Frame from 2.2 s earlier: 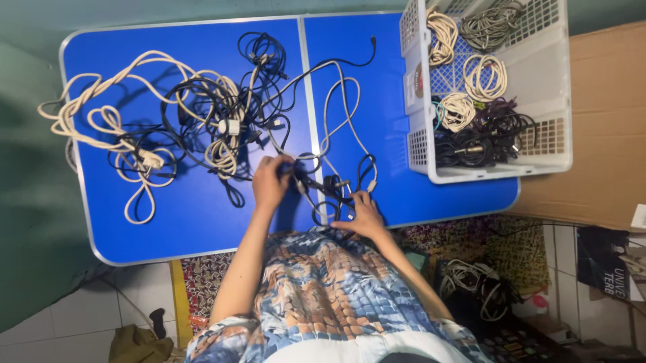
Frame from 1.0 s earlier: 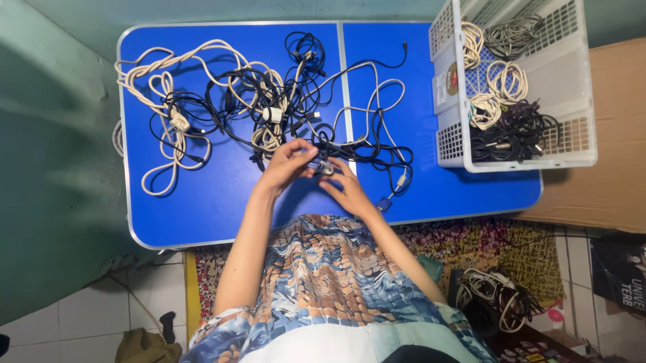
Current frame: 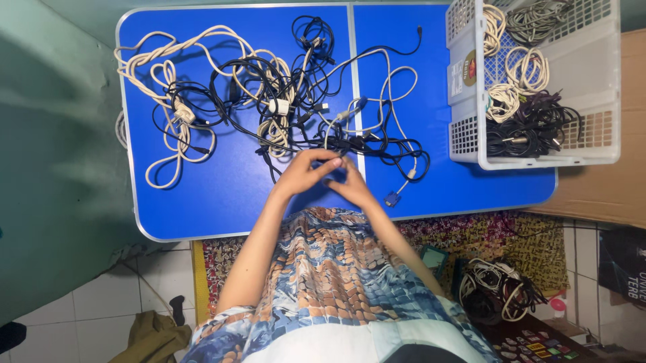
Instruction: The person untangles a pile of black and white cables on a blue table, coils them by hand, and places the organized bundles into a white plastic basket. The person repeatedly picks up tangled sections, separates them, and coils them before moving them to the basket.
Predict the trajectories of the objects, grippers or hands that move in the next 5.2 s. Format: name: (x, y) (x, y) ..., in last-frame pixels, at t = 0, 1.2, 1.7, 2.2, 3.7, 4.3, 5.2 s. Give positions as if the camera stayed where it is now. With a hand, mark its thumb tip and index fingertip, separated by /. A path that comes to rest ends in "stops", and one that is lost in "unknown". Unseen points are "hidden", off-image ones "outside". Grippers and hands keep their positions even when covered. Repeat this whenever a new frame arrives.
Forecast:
grey VGA cable with blue connectors: (353, 136) (359, 125) (354, 134) (317, 140) (319, 125) (339, 159) (353, 171)
black audio cable with metal plugs: (376, 148) (329, 151) (349, 159) (356, 156) (382, 55) stops
left hand: (338, 164)/(340, 159) (256, 119)/(251, 115) (326, 138)/(328, 131) (232, 116)/(229, 120) (269, 124)/(288, 121) (311, 160)/(328, 180) (332, 159)/(355, 183)
right hand: (331, 179)/(336, 157) (394, 129)/(385, 135) (379, 147)/(372, 139) (380, 159)/(376, 149) (361, 113)/(333, 126) (356, 134)/(365, 127) (368, 126)/(368, 130)

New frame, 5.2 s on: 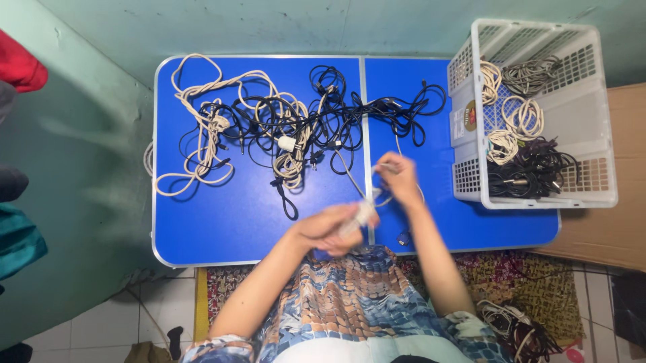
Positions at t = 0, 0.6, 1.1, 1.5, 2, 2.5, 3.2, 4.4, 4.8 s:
grey VGA cable with blue connectors: (363, 207) (351, 206) (290, 170) (352, 202) (256, 157) (296, 158) (359, 196) (349, 190) (348, 194)
left hand: (345, 195)/(366, 218) (342, 204)/(353, 221) (233, 131)/(248, 134) (334, 191)/(347, 220) (224, 129)/(239, 134) (269, 151)/(294, 162) (337, 221)/(346, 222) (332, 172)/(342, 177) (330, 176)/(332, 179)
right hand: (378, 166)/(378, 170) (361, 197)/(366, 189) (338, 201)/(337, 198) (359, 187)/(360, 181) (338, 212)/(339, 209) (365, 171)/(364, 175) (364, 194)/(350, 178) (361, 192)/(359, 184) (349, 196)/(342, 192)

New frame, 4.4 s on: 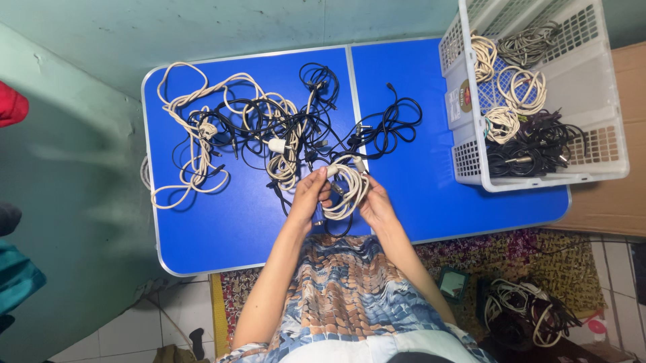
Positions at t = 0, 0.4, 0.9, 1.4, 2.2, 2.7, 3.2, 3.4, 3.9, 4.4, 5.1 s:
grey VGA cable with blue connectors: (343, 190) (342, 194) (334, 179) (338, 170) (544, 97) (561, 108) (526, 90) stops
black audio cable with metal plugs: (378, 133) (378, 133) (378, 133) (378, 133) (378, 133) (388, 134) (396, 159) (385, 192) (409, 208) (385, 238) (338, 172)
left hand: (325, 170)/(337, 173) (324, 173)/(327, 175) (316, 159)/(310, 153) (323, 150)/(315, 142) (446, 142)/(425, 108) (343, 189)/(329, 164) (362, 189)/(358, 184) (373, 216)/(363, 206) (335, 196)/(329, 179) (261, 119)/(270, 116) (202, 145)/(209, 139)
right hand: (361, 183)/(358, 174) (348, 188)/(341, 185) (351, 195)/(348, 170) (358, 182)/(362, 175) (546, 113)/(573, 108) (581, 107)/(579, 109) (451, 164)/(447, 162) (380, 176)/(371, 181) (459, 149)/(458, 145) (478, 182)/(479, 184) (441, 154)/(429, 157)

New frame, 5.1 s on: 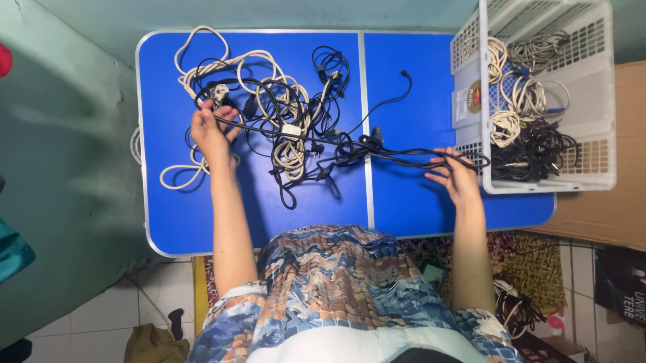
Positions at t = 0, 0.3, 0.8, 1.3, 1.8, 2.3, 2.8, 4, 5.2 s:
black audio cable with metal plugs: (368, 149) (382, 160) (384, 174) (372, 163) (375, 165) (370, 166) (372, 162) (345, 137) (369, 145)
left hand: (211, 111)/(218, 106) (266, 129)/(237, 116) (349, 146)/(341, 135) (286, 122)/(287, 118) (329, 167)/(329, 162) (362, 173)/(353, 154) (334, 156)/(333, 147) (298, 131)/(300, 121) (233, 143)/(222, 143)
right hand: (449, 150)/(436, 151) (462, 168)/(429, 172) (456, 171)/(436, 180) (428, 166)/(434, 164) (387, 158)/(398, 141) (378, 156)/(376, 150) (435, 153)/(430, 152) (401, 144)/(403, 129) (490, 106)/(496, 113)

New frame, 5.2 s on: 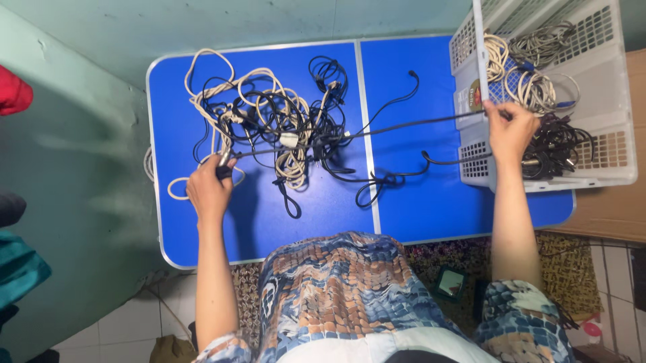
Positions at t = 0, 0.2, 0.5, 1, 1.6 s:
black audio cable with metal plugs: (363, 151) (353, 137) (354, 135) (346, 151) (343, 153)
left hand: (232, 159)/(222, 159) (196, 174)/(188, 165) (142, 166)/(137, 170) (277, 162)/(289, 162) (306, 184)/(310, 176)
right hand: (486, 102)/(494, 109) (517, 109)/(522, 116) (568, 104)/(568, 117) (416, 142)/(429, 119) (319, 170)/(323, 130)

